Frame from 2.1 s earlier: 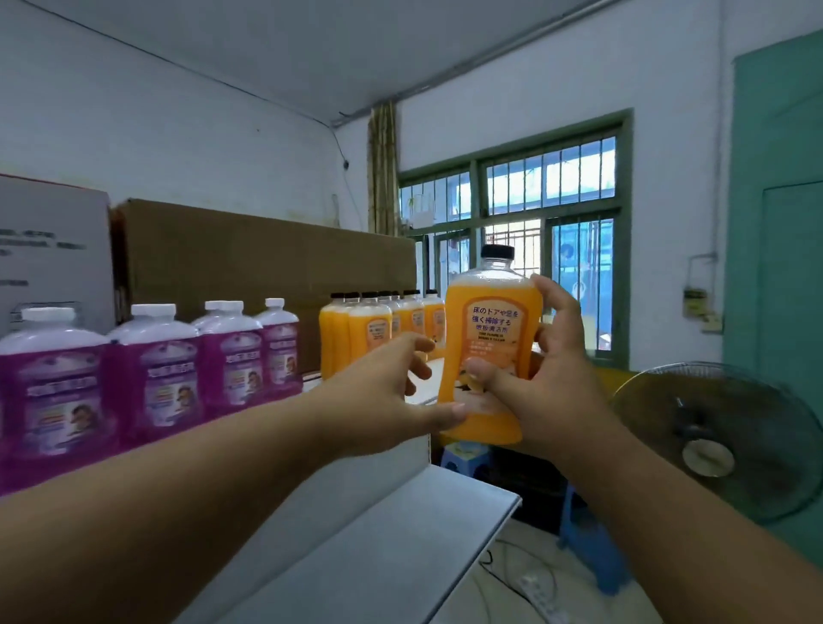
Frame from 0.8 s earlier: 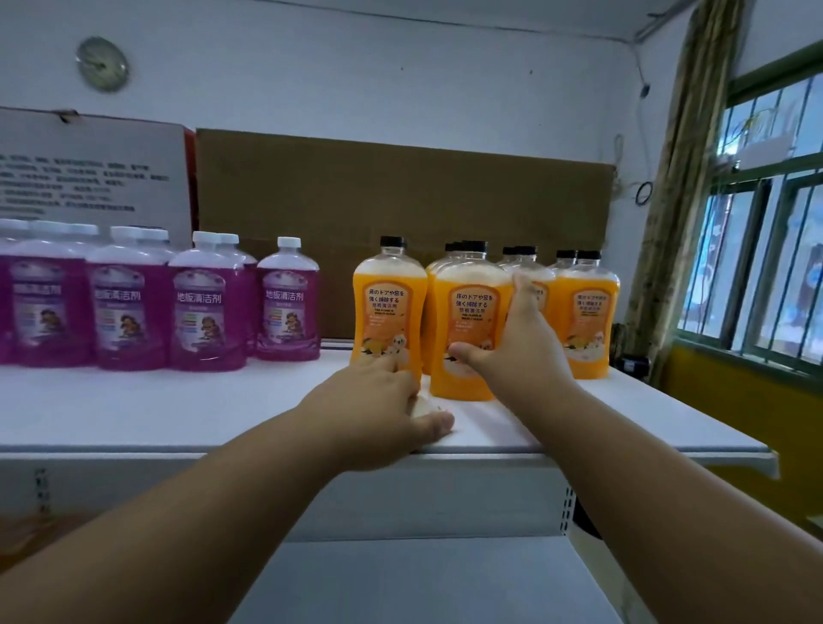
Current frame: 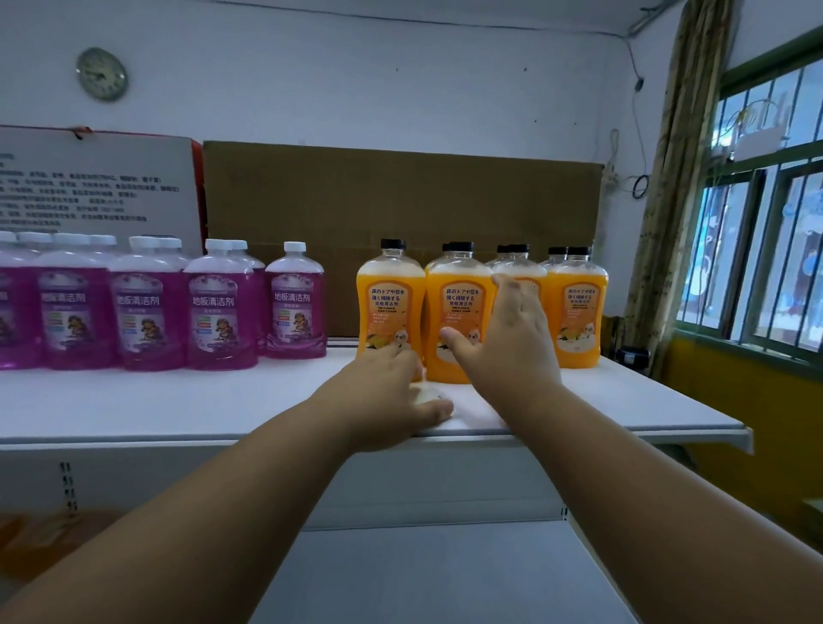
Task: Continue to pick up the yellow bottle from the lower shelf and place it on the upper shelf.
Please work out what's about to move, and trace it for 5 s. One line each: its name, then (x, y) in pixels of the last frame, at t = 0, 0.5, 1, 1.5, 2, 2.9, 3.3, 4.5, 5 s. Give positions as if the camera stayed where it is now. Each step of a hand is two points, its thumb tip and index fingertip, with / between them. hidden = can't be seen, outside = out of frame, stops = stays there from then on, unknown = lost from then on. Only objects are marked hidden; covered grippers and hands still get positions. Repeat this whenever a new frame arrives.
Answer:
orange bottle with black cap: (458, 315) (257, 347) hidden hidden hidden hidden hidden hidden hidden
yellow bottle with white cap: hidden (69, 536) (69, 536) (69, 536) (66, 539) outside outside outside outside
left hand: (454, 400)/(428, 373) (81, 548)/(109, 499) outside outside/(8, 572) (62, 573)/(80, 512) outside outside outside outside
right hand: (443, 326)/(496, 273) outside/(45, 354) outside outside/(1, 508) outside/(16, 552) outside outside unknown

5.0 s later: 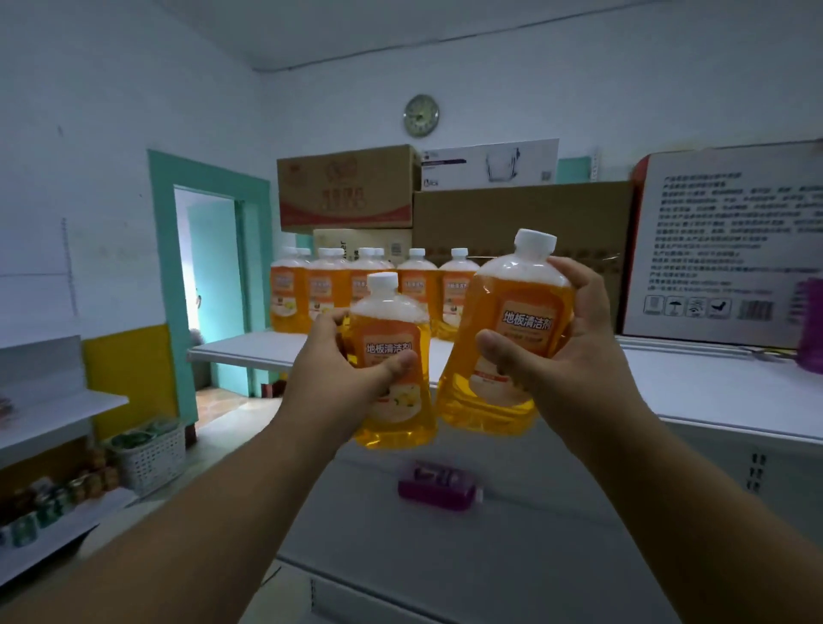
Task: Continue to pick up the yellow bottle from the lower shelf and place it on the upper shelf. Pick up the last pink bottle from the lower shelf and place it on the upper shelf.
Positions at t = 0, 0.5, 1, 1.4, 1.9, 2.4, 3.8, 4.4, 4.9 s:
yellow bottle with white cap: (388, 365) (414, 311) (428, 312) (427, 305) (418, 300) stops
yellow bottle with white cap: (509, 338) (480, 296) (467, 309) (465, 310) (467, 309) (465, 303) (448, 330) stops
pink bottle with white cap: (438, 486) (438, 486) (438, 486) (438, 486) (438, 486) (438, 486) (438, 486) (439, 481) (442, 511)
left hand: (412, 352)/(361, 305) (423, 300)/(394, 269) (425, 308)/(421, 247) (423, 300)/(421, 250) (420, 301)/(415, 271) (433, 356)/(431, 353) (417, 496)/(424, 469) (425, 493)/(427, 476) (434, 519)/(429, 475)
right hand: (487, 346)/(542, 253) (455, 296)/(500, 235) (437, 303)/(477, 253) (430, 302)/(477, 254) (441, 309)/(477, 253) (443, 302)/(475, 252) (377, 419)/(397, 367) (408, 470)/(432, 442) (425, 481)/(448, 457)

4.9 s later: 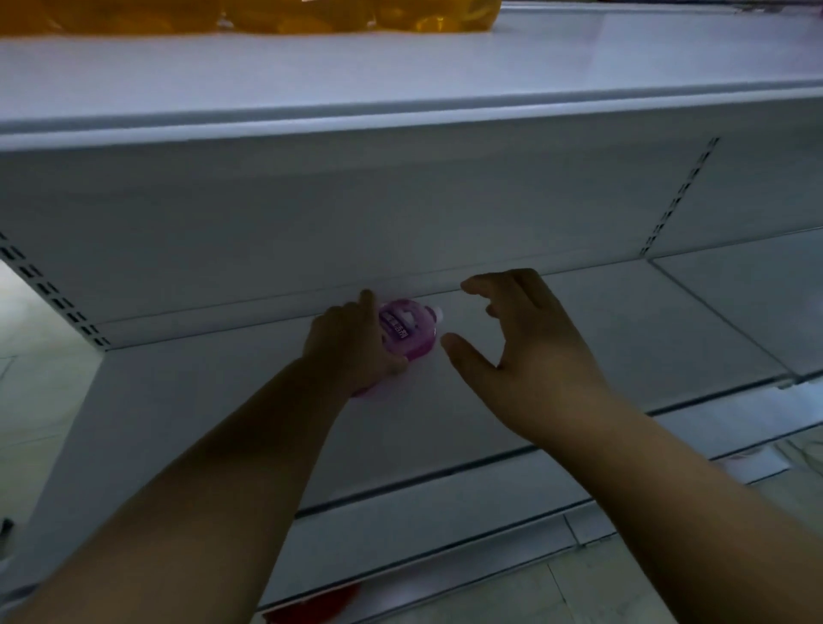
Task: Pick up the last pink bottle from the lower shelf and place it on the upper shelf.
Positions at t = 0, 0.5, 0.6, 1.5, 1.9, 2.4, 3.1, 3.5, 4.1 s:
pink bottle with white cap: (392, 340) (646, 381) outside outside outside outside outside outside outside
left hand: (409, 361)/(369, 308) (736, 489)/(642, 342) outside outside outside outside outside outside outside
right hand: (448, 340)/(462, 285) (719, 393)/(777, 287) outside unknown

